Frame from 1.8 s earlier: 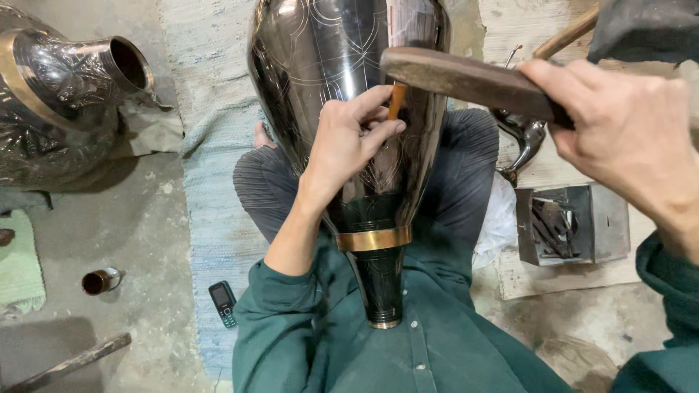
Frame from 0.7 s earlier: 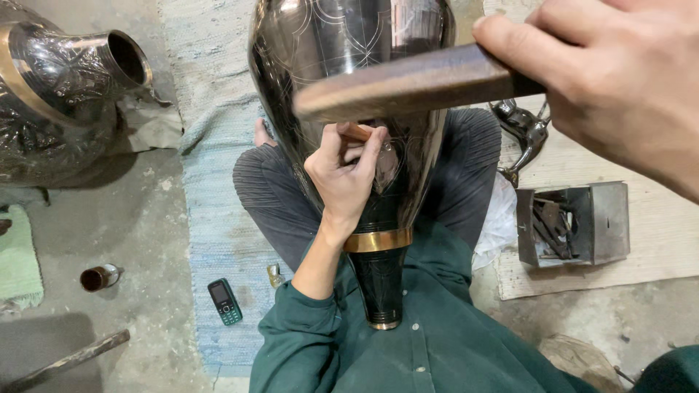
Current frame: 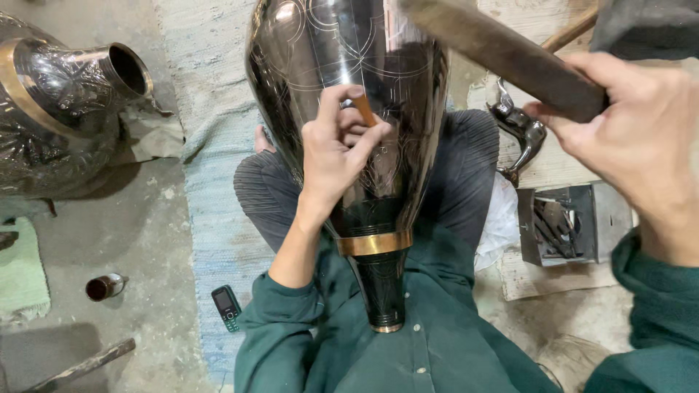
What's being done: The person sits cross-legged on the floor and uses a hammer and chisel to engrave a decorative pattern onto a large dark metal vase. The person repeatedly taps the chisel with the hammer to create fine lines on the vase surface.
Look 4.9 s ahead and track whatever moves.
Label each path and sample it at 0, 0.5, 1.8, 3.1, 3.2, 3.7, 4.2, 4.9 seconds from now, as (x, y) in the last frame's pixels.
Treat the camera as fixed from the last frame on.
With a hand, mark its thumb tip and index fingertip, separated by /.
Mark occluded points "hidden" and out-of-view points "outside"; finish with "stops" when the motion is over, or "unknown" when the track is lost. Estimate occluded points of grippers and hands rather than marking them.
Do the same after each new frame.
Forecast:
orange-handled chisel: (365, 112) (419, 108) (408, 112) (408, 108) (409, 111) (423, 116) (433, 126) (442, 145)
flat dark wooden mallet stick: (535, 72) (529, 129) (535, 91) (539, 92) (549, 88) (535, 128) (529, 160) (512, 190)
left hand: (383, 121)/(364, 93) (418, 131)/(428, 83) (416, 135)/(418, 94) (414, 131)/(414, 87) (416, 133)/(414, 93) (420, 140)/(431, 96) (427, 147)/(444, 111) (427, 159)/(454, 144)
right hand: (538, 105)/(560, 71) (508, 154)/(528, 132) (551, 118)/(554, 84) (540, 119)/(549, 94) (548, 121)/(559, 88) (544, 145)/(558, 106) (529, 176)/(554, 154) (495, 196)/(516, 181)

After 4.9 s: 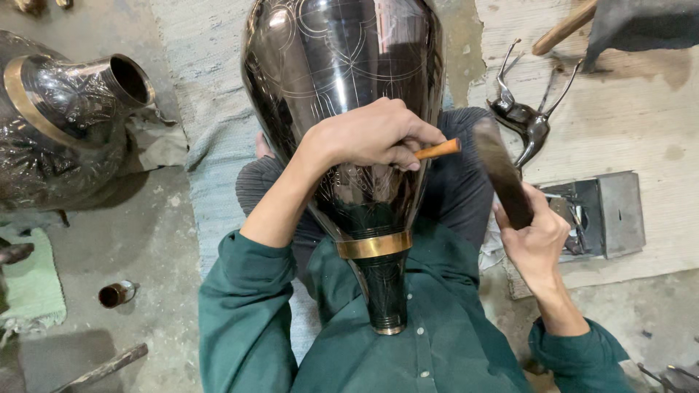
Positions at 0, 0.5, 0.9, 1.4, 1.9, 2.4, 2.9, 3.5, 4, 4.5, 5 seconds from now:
orange-handled chisel: (431, 152) (393, 122) (395, 125) (407, 130) (412, 133) (428, 148) (429, 165) (432, 159) (426, 146) (385, 136) (386, 126)
flat dark wooden mallet stick: (510, 193) (490, 175) (533, 120) (560, 114) (556, 131) (532, 175) (488, 204) (491, 201) (527, 173) (514, 99) (501, 125)
left hand: (417, 166)/(443, 150) (400, 142)/(399, 96) (403, 146)/(402, 102) (407, 151)/(418, 105) (411, 154)/(421, 110) (416, 166)/(445, 131) (412, 175)/(449, 151) (416, 171)/(455, 146) (416, 161)/(443, 129) (395, 152)/(382, 123) (399, 143)/(387, 109)
right hand: (492, 199)/(513, 183) (491, 194)/(500, 170) (519, 148)/(535, 114) (535, 153)/(548, 119) (524, 168)/(542, 135) (502, 201)/(520, 178) (476, 221)/(492, 196) (478, 210)/(502, 191) (499, 188)/(521, 170) (532, 130)/(528, 89) (532, 148)/(517, 114)

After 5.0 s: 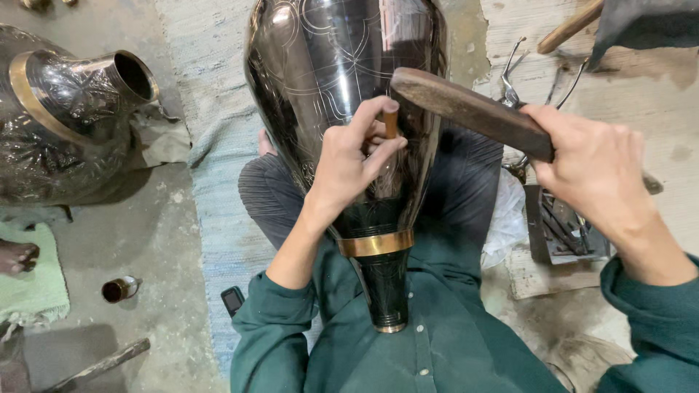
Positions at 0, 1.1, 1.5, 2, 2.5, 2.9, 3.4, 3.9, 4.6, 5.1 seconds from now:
orange-handled chisel: (390, 124) (417, 132) (415, 136) (431, 152) (415, 141) (408, 136) (409, 144) (402, 147) (409, 152) (409, 157)
flat dark wooden mallet stick: (506, 124) (559, 137) (496, 175) (520, 187) (533, 148) (530, 122) (533, 118) (539, 116) (505, 138) (497, 151)
left hand: (402, 142)/(391, 107) (414, 152)/(428, 108) (414, 158)/(426, 113) (417, 169)/(448, 137) (412, 163)/(423, 125) (409, 159)/(414, 122) (406, 164)/(409, 132) (405, 166)/(408, 133) (409, 170)/(411, 140) (408, 176)/(411, 144)
right hand: (537, 147)/(522, 113) (528, 166)/(550, 137) (497, 192)/(507, 161) (496, 198)/(517, 176) (511, 177)/(526, 147) (530, 148)/(538, 117) (521, 153)/(528, 116) (511, 154)/(530, 116) (515, 160)/(520, 132) (523, 176)/(521, 143)

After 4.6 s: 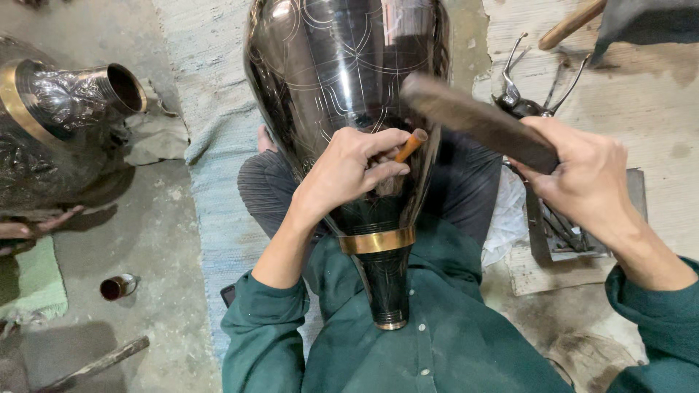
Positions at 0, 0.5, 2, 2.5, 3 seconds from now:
orange-handled chisel: (407, 150) (408, 155) (254, 134) (256, 149) (238, 151)
flat dark wooden mallet stick: (506, 136) (497, 150) (435, 244) (435, 244) (432, 239)
left hand: (408, 168)/(409, 137) (407, 174)/(410, 142) (263, 135)/(255, 130) (266, 146)/(256, 137) (263, 151)/(247, 148)
right hand: (514, 158)/(520, 130) (522, 174)/(520, 141) (463, 99)/(459, 86) (459, 37)/(419, 26) (429, 211)/(442, 174)

